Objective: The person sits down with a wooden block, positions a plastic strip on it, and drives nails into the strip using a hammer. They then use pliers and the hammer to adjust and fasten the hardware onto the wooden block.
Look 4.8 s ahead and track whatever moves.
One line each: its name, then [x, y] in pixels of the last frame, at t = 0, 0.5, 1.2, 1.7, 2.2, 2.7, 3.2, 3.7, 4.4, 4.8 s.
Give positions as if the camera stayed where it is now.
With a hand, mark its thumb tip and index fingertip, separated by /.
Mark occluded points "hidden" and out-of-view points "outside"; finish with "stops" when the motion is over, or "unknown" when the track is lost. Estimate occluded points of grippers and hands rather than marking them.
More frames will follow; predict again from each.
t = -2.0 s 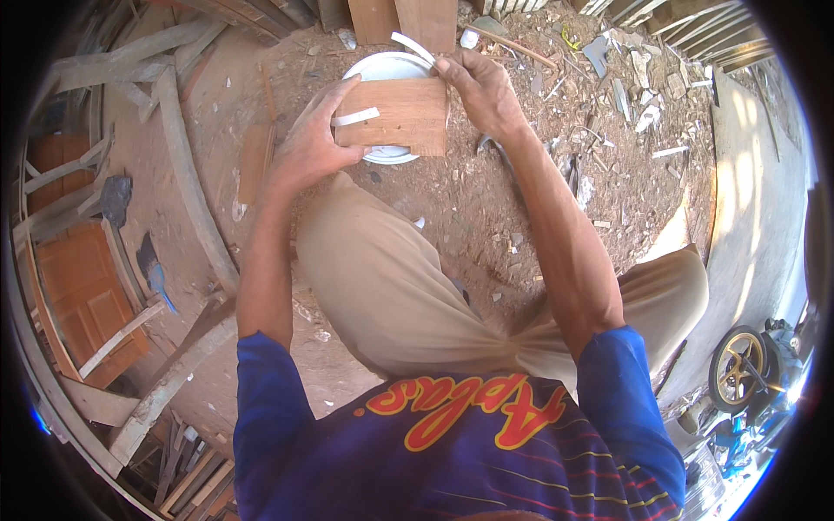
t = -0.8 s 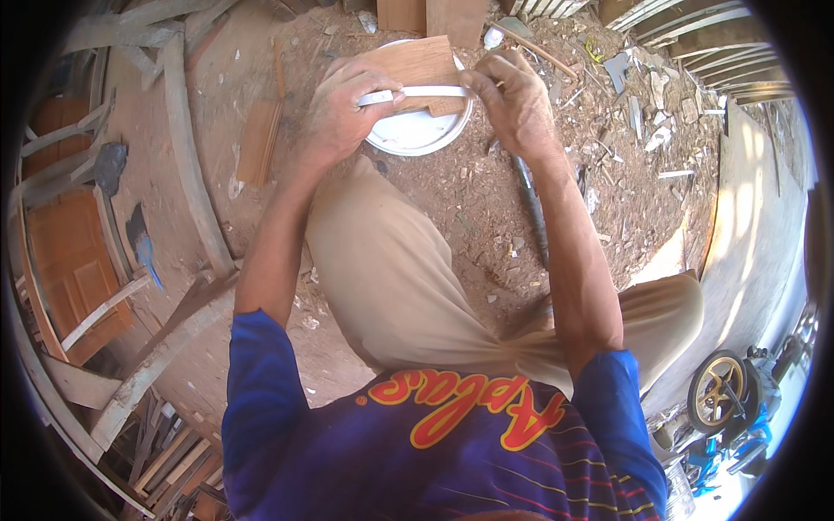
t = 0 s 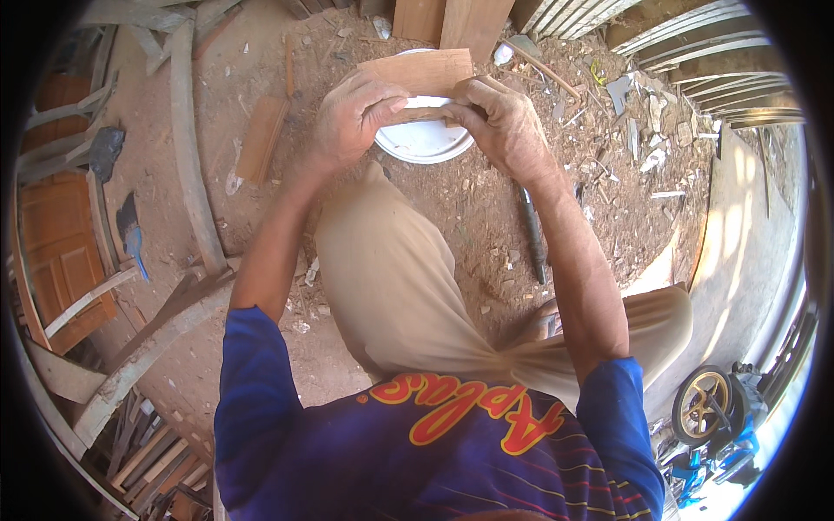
short white plastic strip: [403, 104] [401, 108] [387, 111] hidden hidden hidden hidden hidden hidden [377, 148]
left hand: [399, 102]/[400, 96] [407, 107]/[411, 99] [412, 107]/[408, 109] [412, 110]/[408, 111] [413, 112]/[406, 114] [411, 110]/[406, 114] [410, 103]/[409, 109] [414, 90]/[410, 96] [410, 95]/[405, 98] [410, 100]/[411, 94]
right hand: [452, 111]/[453, 102] [450, 118]/[450, 109] [443, 120]/[453, 110] [445, 119]/[453, 114] [449, 120]/[456, 114] [463, 104]/[471, 101] [502, 95]/[505, 97] [482, 105]/[483, 95] [446, 104]/[451, 100] [457, 103]/[461, 99]

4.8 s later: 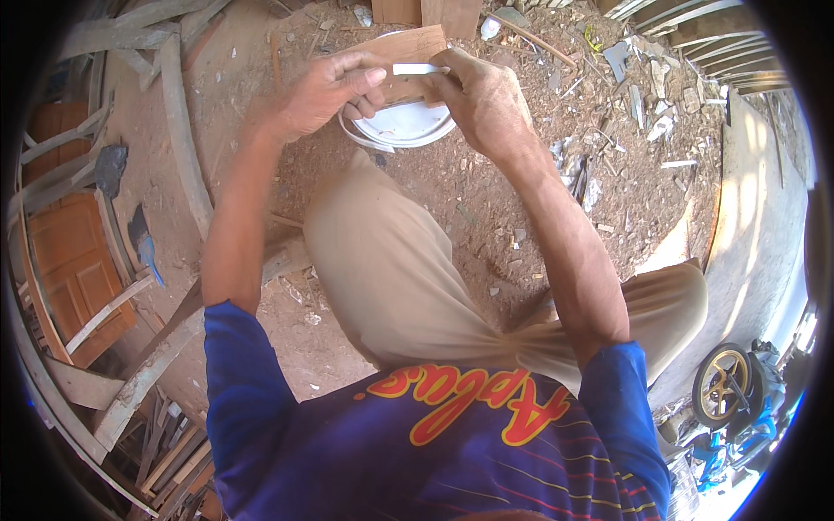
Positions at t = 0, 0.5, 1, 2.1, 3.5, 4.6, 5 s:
long white plastic strip: [414, 69] [419, 71] [400, 70] [401, 73] hidden [434, 73] [427, 74]
claw hammer: [530, 193] [530, 193] [530, 193] [530, 193] hidden [537, 140] [470, 105]
right hand: [435, 81]/[440, 76] [455, 67]/[464, 59] [408, 62]/[410, 58] [409, 65]/[409, 58] [411, 84]/[404, 74] [535, 172]/[546, 172] [497, 157]/[512, 160]

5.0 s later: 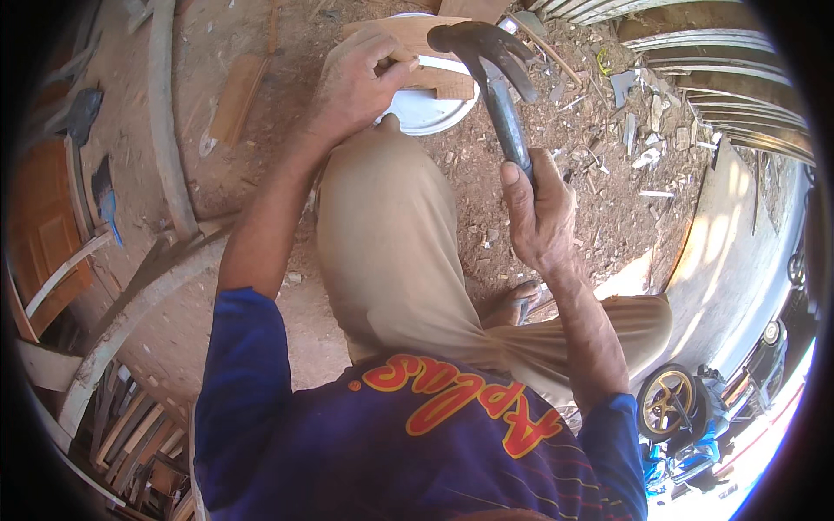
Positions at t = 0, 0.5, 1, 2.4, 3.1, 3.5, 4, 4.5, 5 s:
long white plastic strip: [443, 64] [479, 70] [420, 51] [420, 58] [419, 58] [419, 58] [471, 69] [436, 61] [441, 63]
claw hammer: [504, 117] [484, 119] [485, 113] [487, 112] [485, 111] [485, 111] [484, 115] [493, 115] [485, 111]
left hand: [409, 64]/[400, 60] [412, 63]/[403, 54] [415, 63]/[413, 45] [410, 52]/[407, 39] [404, 57]/[403, 47] [405, 56]/[402, 45] [406, 60]/[408, 49] [413, 62]/[406, 44] [415, 66]/[407, 51]
right hand: [503, 166]/[512, 169] [490, 160]/[501, 171] [486, 151]/[498, 165] [487, 153]/[498, 165] [485, 155]/[497, 163] stops

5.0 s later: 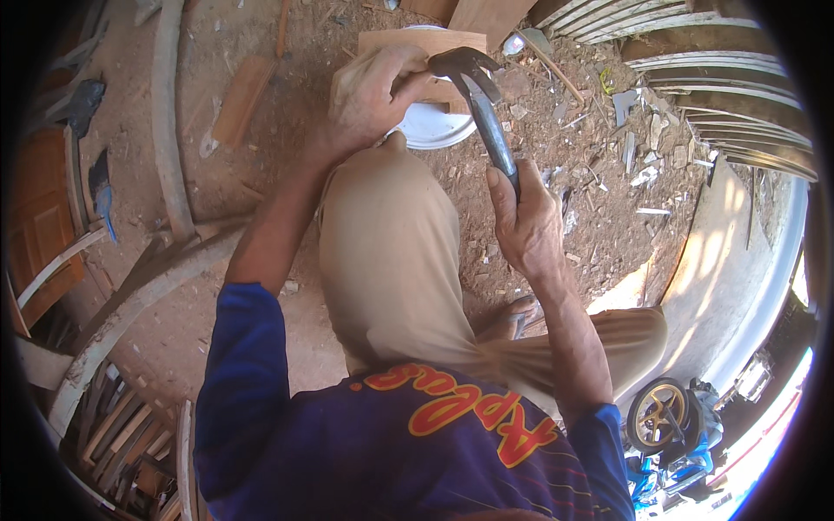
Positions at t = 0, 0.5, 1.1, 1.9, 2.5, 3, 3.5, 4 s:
wooden block: [425, 63] [425, 63] [425, 63] [439, 60] [443, 62] [443, 63] [476, 72] hidden
long white plastic strip: [450, 78] [442, 74] [476, 83] [442, 74] [441, 74] [432, 71] [460, 80] [529, 107]
claw hammer: [490, 128] [494, 127] [477, 119] [498, 125] [497, 123] [500, 127] [519, 172] hidden
left hand: [424, 80]/[417, 65] [421, 75]/[407, 58] [420, 77]/[403, 55] [413, 70]/[412, 60] [421, 59]/[414, 50] [402, 66]/[402, 61] [423, 67]/[418, 57] [523, 113]/[518, 99]
right hand: [490, 178]/[506, 182] [489, 174]/[506, 177] [485, 171]/[504, 173] [494, 168]/[507, 182] [486, 160]/[493, 169] [485, 167]/[492, 174] [503, 185]/[508, 189] [546, 122]/[522, 131]

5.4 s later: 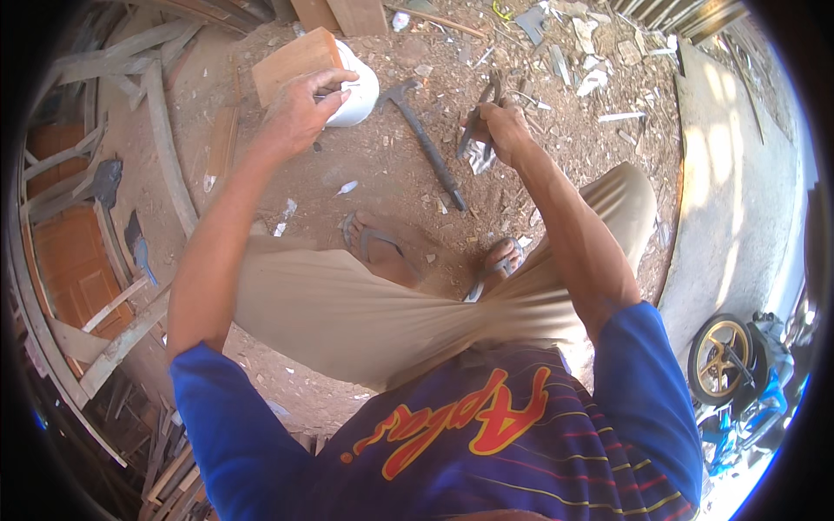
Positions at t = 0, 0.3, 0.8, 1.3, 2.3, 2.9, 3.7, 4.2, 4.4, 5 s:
long white plastic strip: [349, 85] hidden hidden hidden hidden [333, 37] [317, 64] [320, 79] [315, 72] hidden
long-handled pliers: [480, 115] [419, 127] [401, 135] [413, 129] [419, 131] [450, 144] [467, 141] stops
left hand: [345, 96]/[349, 82] [335, 91]/[345, 80] [341, 99]/[353, 89] [350, 91]/[364, 84] [373, 60]/[382, 61] [315, 33]/[336, 34] [286, 56]/[294, 60] [290, 76]/[298, 81] [290, 65]/[300, 69] [313, 58]/[316, 58]
right hand: [479, 114]/[478, 108] [440, 147]/[420, 116] [433, 153]/[404, 121] [440, 146]/[405, 123] [426, 166]/[412, 117] [458, 171]/[447, 136] [542, 93]/[542, 95] [558, 92]/[563, 102] [533, 73]/[533, 77] [468, 73]/[466, 69]

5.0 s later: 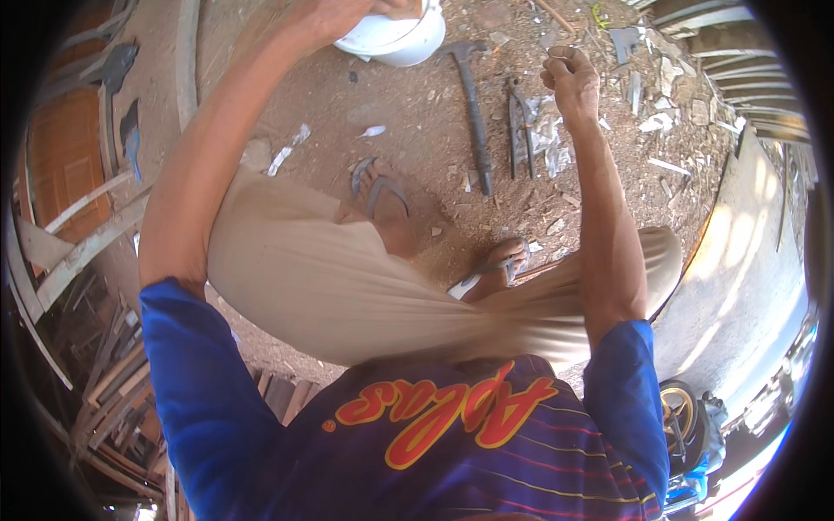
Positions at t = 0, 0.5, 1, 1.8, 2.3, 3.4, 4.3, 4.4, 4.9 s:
left hand: outside [392, 66]/[392, 44] [304, 56]/[295, 52] [329, 97]/[322, 93] [319, 47]/[331, 40] unknown
right hand: [551, 61]/[549, 55] [431, 79]/[430, 67] [460, 17]/[465, 12] [451, 37]/[456, 34] [440, 39]/[440, 27] outside outside outside outside

